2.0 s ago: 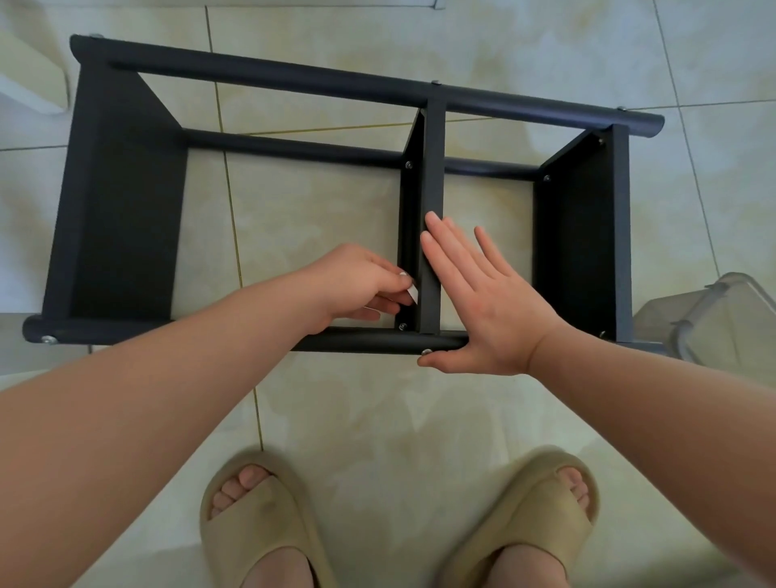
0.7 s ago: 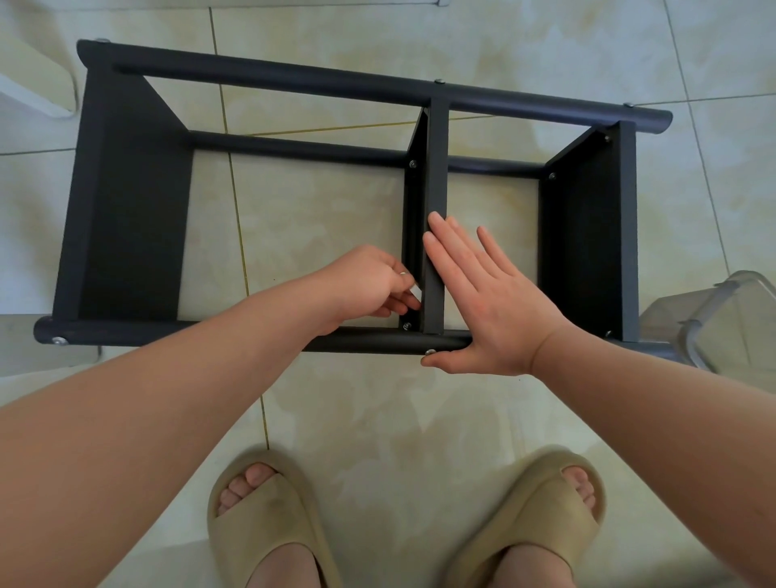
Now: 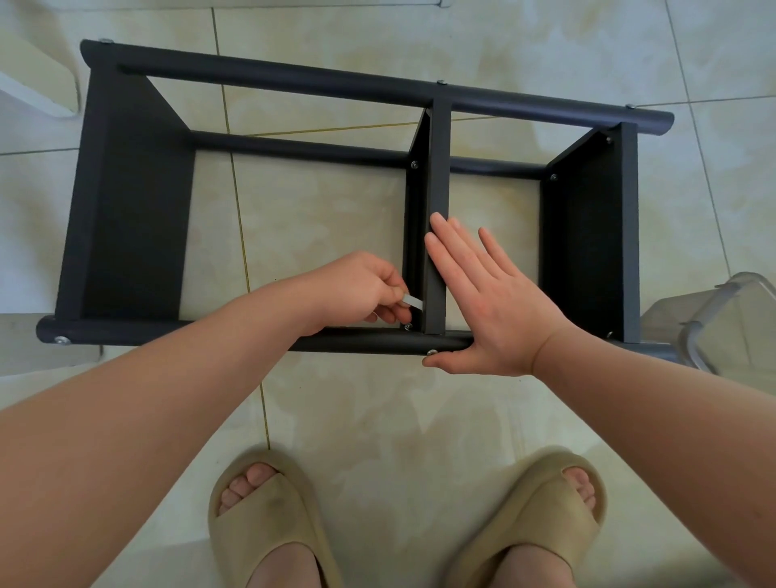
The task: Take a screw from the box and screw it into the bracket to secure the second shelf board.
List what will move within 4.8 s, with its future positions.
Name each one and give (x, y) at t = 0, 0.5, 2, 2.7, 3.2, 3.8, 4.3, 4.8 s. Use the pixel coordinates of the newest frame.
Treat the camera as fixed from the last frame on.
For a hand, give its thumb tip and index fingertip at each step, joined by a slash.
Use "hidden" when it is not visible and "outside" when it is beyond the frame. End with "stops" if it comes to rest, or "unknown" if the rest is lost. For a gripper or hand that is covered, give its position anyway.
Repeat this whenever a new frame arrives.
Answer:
small silver wrench: (410, 301) (409, 316) (415, 286) (414, 291) (411, 301) (409, 312) (409, 311) (415, 293)
left hand: (397, 292)/(407, 303) (397, 319)/(398, 330) (418, 274)/(416, 279) (413, 280)/(416, 290) (399, 292)/(409, 301) (397, 314)/(404, 323) (402, 314)/(408, 311) (420, 283)/(417, 289)

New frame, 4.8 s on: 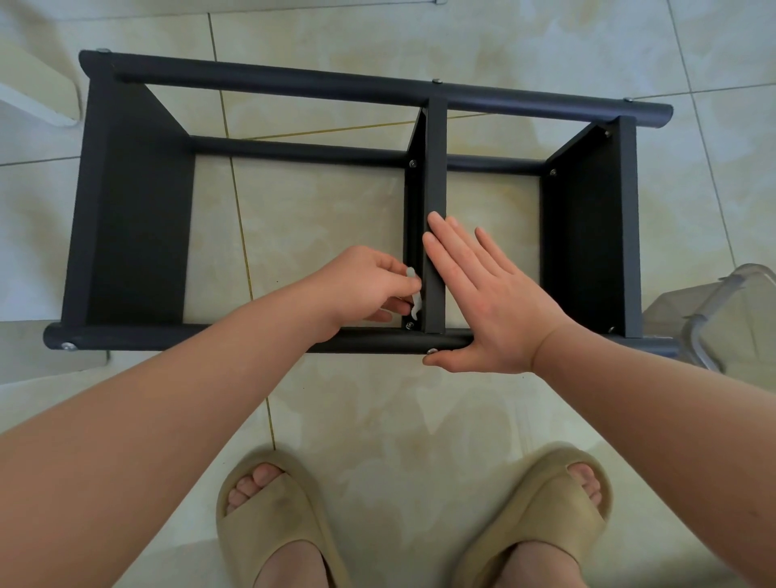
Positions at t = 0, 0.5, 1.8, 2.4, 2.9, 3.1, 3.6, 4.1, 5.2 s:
small silver wrench: (415, 292) (414, 272) (415, 289) (411, 295) (410, 305) (410, 308) (411, 311) (416, 293) (417, 284)
left hand: (419, 282)/(417, 289) (418, 270)/(416, 268) (412, 275)/(416, 287) (403, 282)/(412, 291) (397, 302)/(406, 311) (398, 309)/(406, 319) (398, 316)/(406, 325) (416, 285)/(418, 290) (415, 268)/(418, 282)

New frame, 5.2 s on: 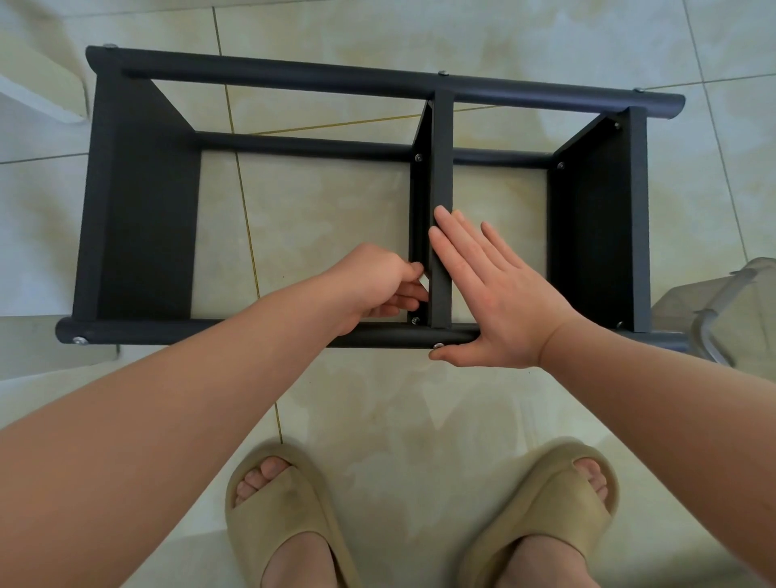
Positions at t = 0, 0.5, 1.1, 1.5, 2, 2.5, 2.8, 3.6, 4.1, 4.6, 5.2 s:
small silver wrench: (423, 279) (421, 282) (417, 291) (415, 297) (414, 305) (414, 306) (418, 292) (421, 267) (421, 277) (420, 282) (418, 295)
left hand: (421, 262)/(424, 277) (416, 266)/(422, 277) (409, 278)/(414, 290) (401, 292)/(409, 303) (400, 307)/(408, 315) (397, 311)/(405, 319) (410, 286)/(417, 285) (427, 259)/(427, 266) (424, 271)/(426, 279) (419, 274)/(423, 284) (407, 287)/(415, 296)

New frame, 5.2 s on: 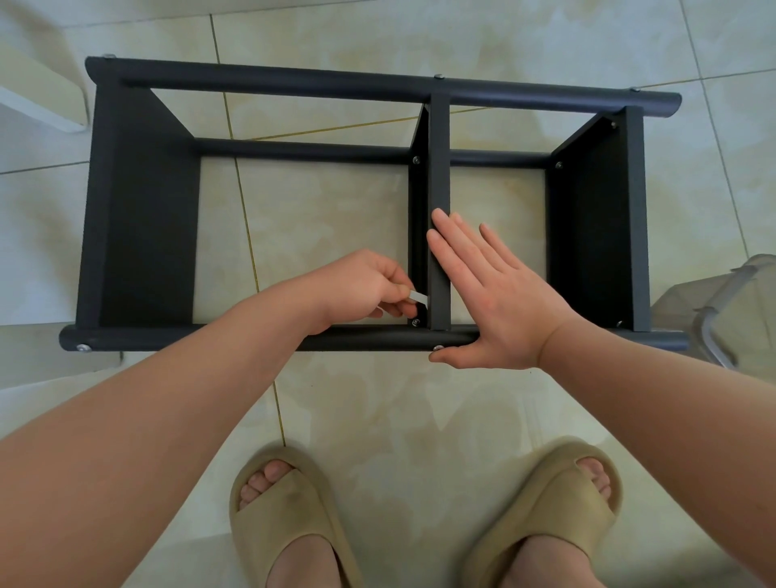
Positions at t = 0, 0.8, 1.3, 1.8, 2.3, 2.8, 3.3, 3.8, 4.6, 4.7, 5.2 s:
black metal shelf rack: (428, 198) (427, 197) (427, 198) (435, 216) (432, 228) (451, 213) (540, 276) (603, 445) (630, 497) (629, 497) (631, 490)
small silver wrench: (417, 297) (416, 310) (402, 294) (412, 119) (403, 48) outside (496, 206) (581, 418) (547, 452) (546, 450) (553, 517)
left hand: (406, 290)/(414, 299) (403, 315)/(408, 322) (391, 303)/(397, 308) (385, 124)/(379, 139) (373, 66)/(374, 70) outside (446, 228)/(439, 236) (525, 440)/(527, 441) (499, 474)/(503, 484) (502, 475)/(489, 483) (548, 495)/(563, 527)
right hand: (427, 348)/(435, 230) (427, 348)/(434, 231) (426, 352)/(431, 233) (465, 214)/(469, 117) (496, 102)/(491, 84) (559, 60)/(552, 29) (648, 335)/(637, 288) (711, 526)/(709, 472) outside/(674, 384) outside/(673, 384) outside/(664, 387)

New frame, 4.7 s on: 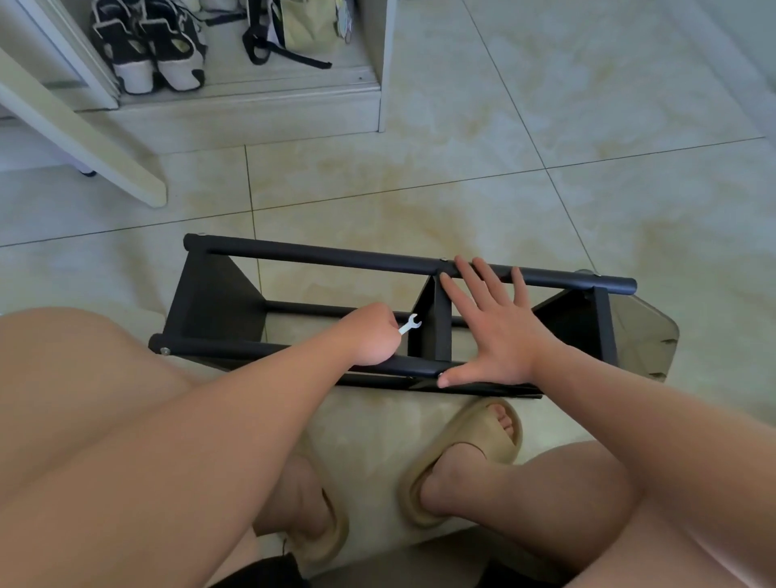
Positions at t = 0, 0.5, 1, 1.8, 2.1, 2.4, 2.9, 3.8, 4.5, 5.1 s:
small silver wrench: (409, 325) (408, 350) (427, 322) (429, 327) (429, 329) (430, 321) (427, 329) (423, 344) (421, 339) (427, 323)
left hand: (386, 338)/(383, 349) (407, 342)/(411, 351) (429, 316)/(426, 319) (430, 316)/(428, 318) (430, 317)/(431, 319) (430, 312)/(427, 316) (423, 319)/(426, 326) (411, 344)/(420, 353) (411, 328)/(419, 334) (429, 306)/(426, 308)

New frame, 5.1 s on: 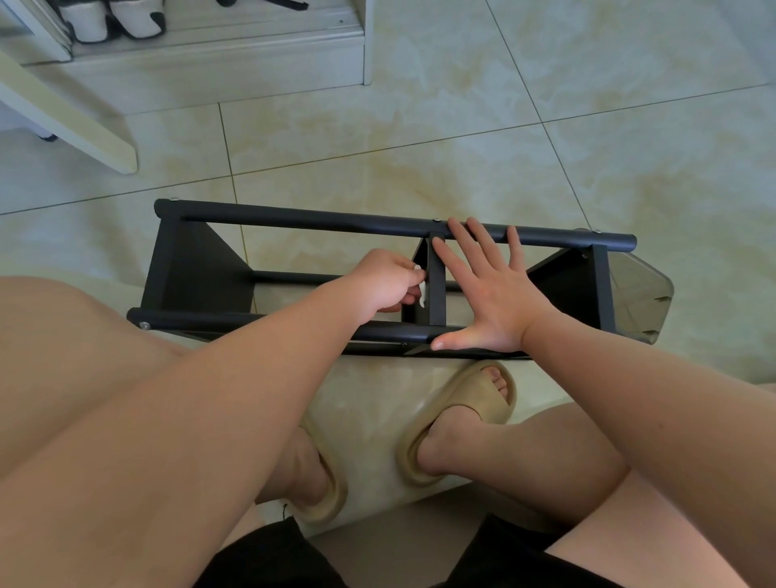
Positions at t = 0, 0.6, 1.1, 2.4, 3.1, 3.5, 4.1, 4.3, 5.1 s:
small silver wrench: (421, 287) (421, 289) (421, 293) (415, 308) (409, 313) (417, 300) (422, 285) (421, 282) (419, 294)
left hand: (422, 269)/(420, 271) (416, 274)/(417, 281) (413, 282)/(418, 289) (402, 306)/(410, 316) (395, 310)/(391, 321) (407, 292)/(417, 295) (417, 271)/(419, 271) (417, 270)/(418, 272) (410, 283)/(415, 290)

